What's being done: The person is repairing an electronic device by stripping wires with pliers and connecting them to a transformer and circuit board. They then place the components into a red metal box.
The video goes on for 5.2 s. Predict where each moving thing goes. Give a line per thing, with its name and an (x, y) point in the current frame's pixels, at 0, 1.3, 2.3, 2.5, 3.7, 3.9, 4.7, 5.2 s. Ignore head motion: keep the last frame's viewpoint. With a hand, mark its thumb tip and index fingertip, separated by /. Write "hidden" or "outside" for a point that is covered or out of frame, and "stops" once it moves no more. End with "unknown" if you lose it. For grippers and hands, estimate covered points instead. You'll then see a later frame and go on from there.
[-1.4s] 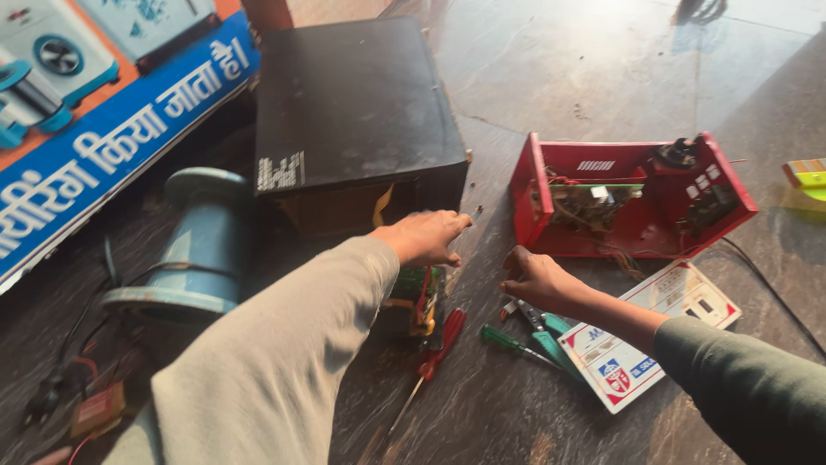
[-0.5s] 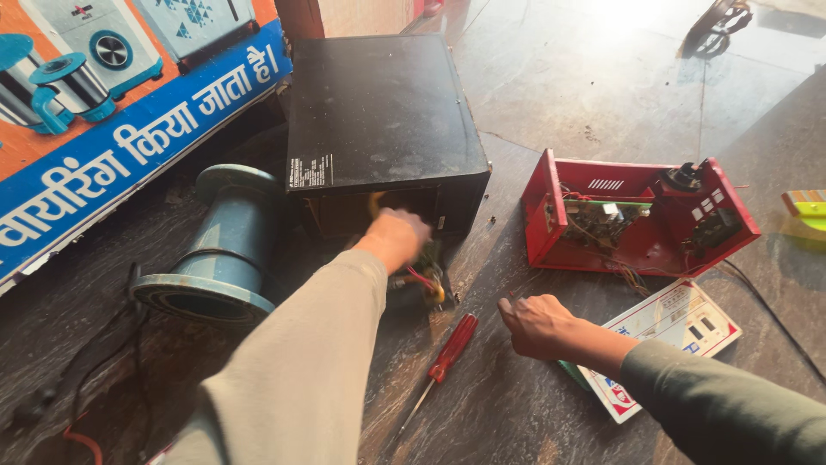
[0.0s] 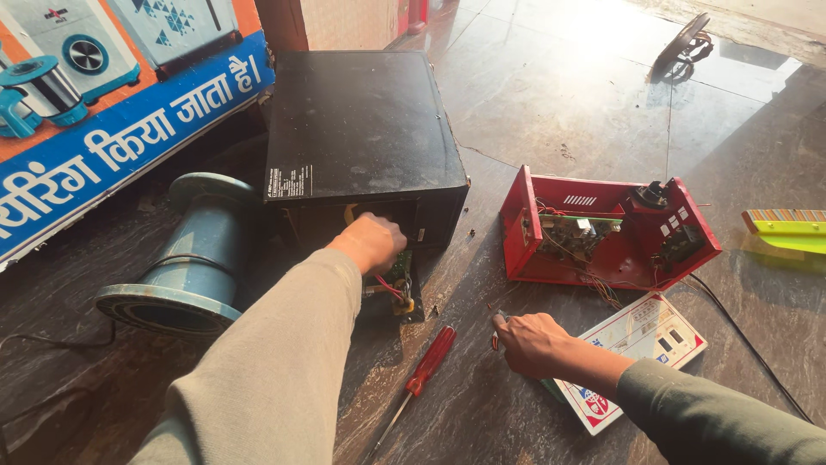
red metal box with circuit board: (604, 232) (604, 232) (590, 240) (591, 240) (621, 266) (619, 265) (604, 269) (601, 301)
white printed cover panel: (626, 360) (626, 360) (626, 360) (626, 360) (651, 383) (647, 379) (643, 364) (715, 390)
green circuit board on black plate: (394, 287) (436, 279) stops
red wire: (390, 288) (397, 254) stops
left hand: (384, 256)/(380, 256) (471, 240)/(493, 215) (517, 248)/(518, 250) (512, 255)/(510, 255) (556, 272)/(557, 256) (557, 278)/(561, 255) (569, 307)/(553, 290) (610, 383)/(615, 369)
right hand: (517, 345)/(509, 328) (508, 373)/(505, 346) (675, 269)/(712, 234) (666, 258)/(703, 240) (630, 262)/(620, 252) (626, 274)/(627, 245) (604, 264)/(663, 212) (623, 295)/(608, 212)

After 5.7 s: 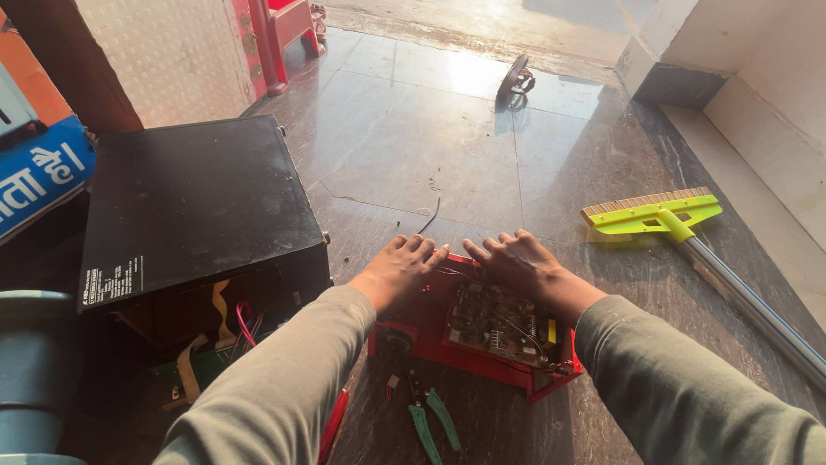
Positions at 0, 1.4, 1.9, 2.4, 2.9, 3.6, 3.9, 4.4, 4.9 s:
red metal box with circuit board: (474, 325) (457, 293) (456, 292) (456, 293) (453, 295) (453, 297) (454, 298) (432, 264) (433, 257)
white printed cover panel: hidden (478, 230) (470, 232) (469, 233) (464, 234) (465, 234) (468, 234) (452, 204) (435, 170)
left hand: (422, 285)/(446, 244) (427, 281)/(450, 267) (424, 316)/(455, 297) (417, 307)/(427, 295) (425, 308)/(452, 299) (422, 320)/(458, 302) (418, 314)/(453, 297) (400, 307)/(431, 253) (398, 323)/(431, 277)
right hand: (481, 277)/(463, 239) (497, 304)/(484, 229) (494, 296)/(481, 229) (492, 283)/(480, 229) (472, 286)/(482, 236) (491, 286)/(477, 230) (514, 263)/(536, 217) (496, 199)/(498, 197) (480, 186)/(491, 181)

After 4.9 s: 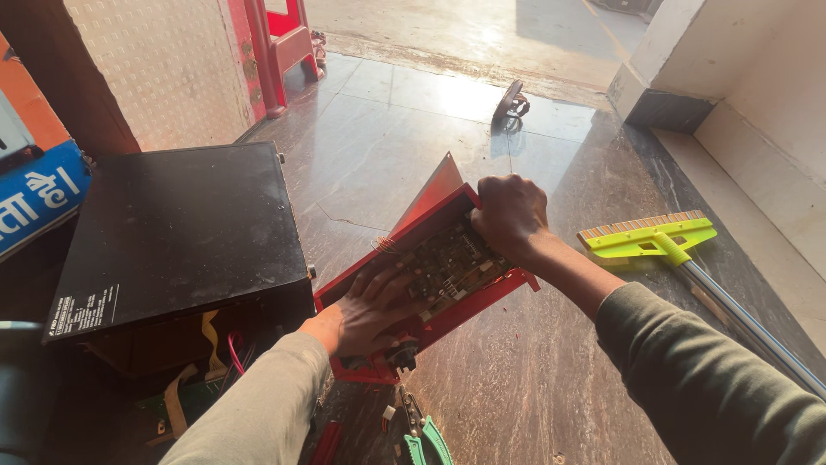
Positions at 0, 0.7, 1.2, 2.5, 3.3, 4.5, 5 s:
red metal box with circuit board: (429, 282) (422, 281) (426, 283) (413, 292) (449, 316) (441, 326) (437, 326)
white printed cover panel: (431, 194) (433, 192) (431, 193) (409, 183) hidden hidden hidden
left hand: (393, 349)/(427, 302) (392, 351)/(423, 307) (402, 350)/(431, 304) (402, 356)/(414, 314) (407, 305)/(424, 256) (405, 300)/(404, 262) (409, 303)/(405, 263)
right hand: (476, 210)/(487, 206) (473, 208)/(475, 208) (477, 208)/(489, 204) (435, 210)/(447, 202) (519, 265)/(533, 263) (516, 316)/(514, 295) (513, 313)/(512, 290)

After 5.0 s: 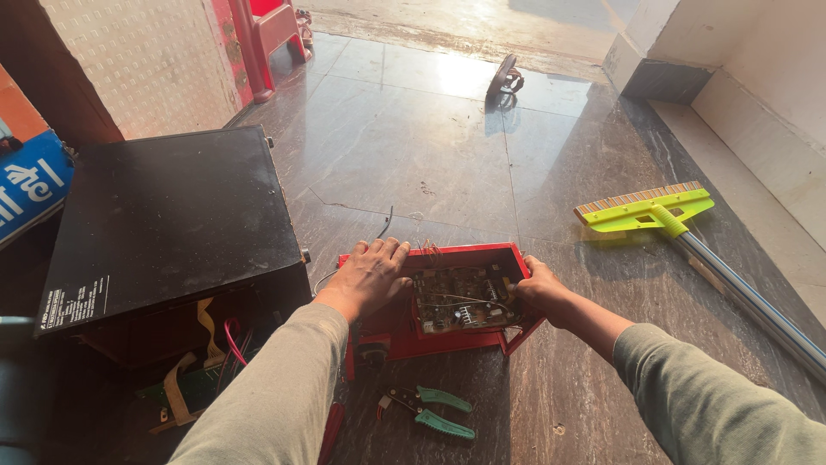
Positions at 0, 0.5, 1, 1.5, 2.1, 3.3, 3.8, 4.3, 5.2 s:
red metal box with circuit board: (439, 305) (439, 306) (440, 305) (441, 304) (440, 305) (441, 302) (446, 303) (452, 311) (464, 303)
left hand: (410, 283)/(404, 243) (410, 284)/(405, 246) (410, 285)/(406, 247) (410, 284)/(407, 246) (411, 285)/(407, 246) (417, 286)/(432, 245) (407, 277)/(397, 256) (414, 286)/(406, 263) (383, 246)/(373, 254)
right hand: (514, 290)/(512, 267) (506, 285)/(516, 273) (505, 285)/(514, 277) (508, 283)/(517, 274) (505, 281)/(517, 274) (508, 277)/(524, 268) (507, 276)/(529, 253) (429, 250)/(439, 262) (436, 253)/(443, 248)

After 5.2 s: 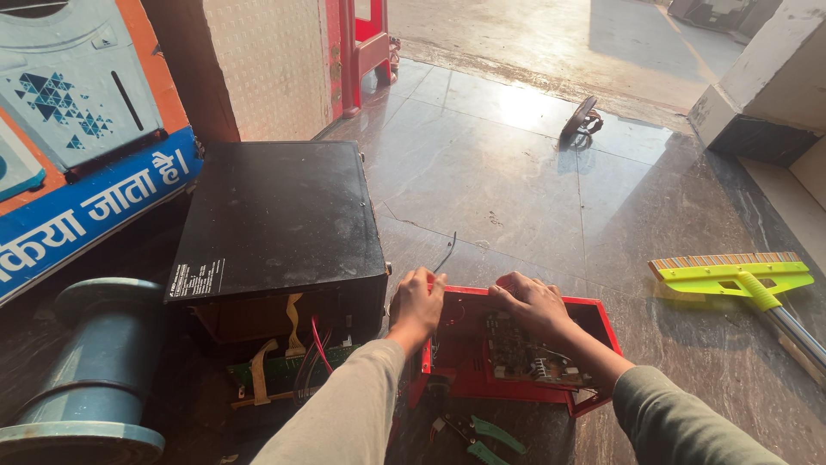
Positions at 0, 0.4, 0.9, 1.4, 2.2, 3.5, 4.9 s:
red metal box with circuit board: (516, 346) (516, 339) (529, 322) (534, 318) (540, 305) stops
green circuit board on black plate: (290, 372) (290, 372) (290, 372) (292, 381) (296, 380) (310, 381) (305, 387)
left hand: (444, 275)/(432, 280) (439, 291)/(428, 286) (416, 347)/(418, 327) (381, 388)/(389, 377) (377, 405)/(371, 375) (376, 408)/(360, 386) (357, 397)/(361, 382)
right hand: (494, 290)/(501, 285) (510, 295)/(515, 272) (498, 301)/(500, 260) (440, 314)/(462, 262) (460, 298)/(459, 272) (451, 290)/(444, 281) (451, 284)/(448, 282)

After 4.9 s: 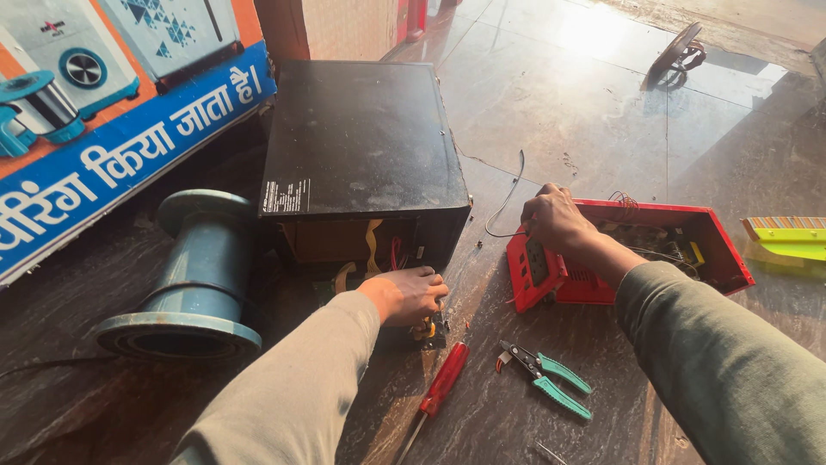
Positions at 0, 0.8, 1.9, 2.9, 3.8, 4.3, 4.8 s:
green circuit board on black plate: (385, 307) (383, 309) (385, 307) (385, 305) (378, 292) stops
red wire: (394, 253) (394, 253) (394, 253) (394, 253) (403, 241) (416, 249) (473, 244)
left hand: (421, 323)/(425, 310) (418, 325)/(429, 307) (419, 324)/(428, 307) (421, 311)/(444, 300) (387, 231)/(386, 207) (409, 256)/(396, 252) (390, 255)/(408, 210)
right hand: (522, 225)/(518, 222) (521, 237)/(520, 231) (527, 238)/(522, 239) (503, 248)/(504, 214) (402, 275)/(418, 284) (413, 252)/(419, 265) (464, 239)/(462, 234)

